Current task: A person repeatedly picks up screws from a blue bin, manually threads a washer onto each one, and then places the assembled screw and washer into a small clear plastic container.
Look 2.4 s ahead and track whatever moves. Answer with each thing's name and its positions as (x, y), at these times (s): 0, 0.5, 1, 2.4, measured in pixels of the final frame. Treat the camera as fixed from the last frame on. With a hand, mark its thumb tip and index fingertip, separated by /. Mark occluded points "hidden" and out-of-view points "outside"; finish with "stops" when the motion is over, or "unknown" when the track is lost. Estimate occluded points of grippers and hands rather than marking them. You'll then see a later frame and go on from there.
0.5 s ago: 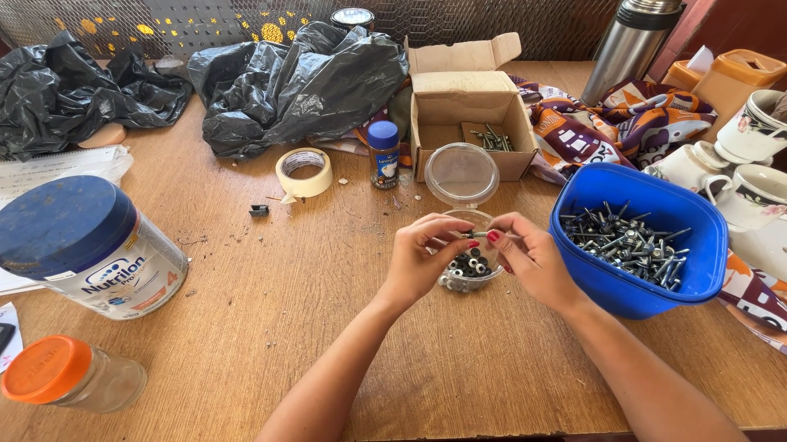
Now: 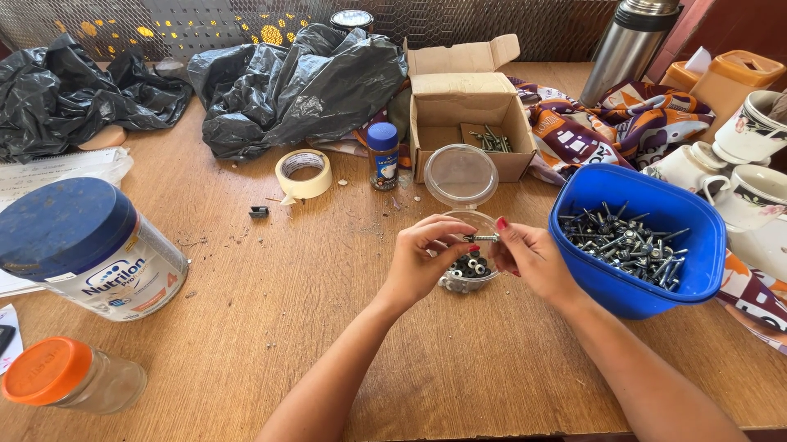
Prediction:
metal screw with black washer: (482, 237) (476, 233) (476, 232) (527, 107)
left hand: (476, 245)/(475, 231) (474, 244)/(471, 228) (473, 240)/(469, 224) (462, 248)/(459, 237)
right hand: (498, 218)/(488, 258) (489, 235)/(490, 222) (490, 230)/(482, 233) (524, 124)/(522, 101)

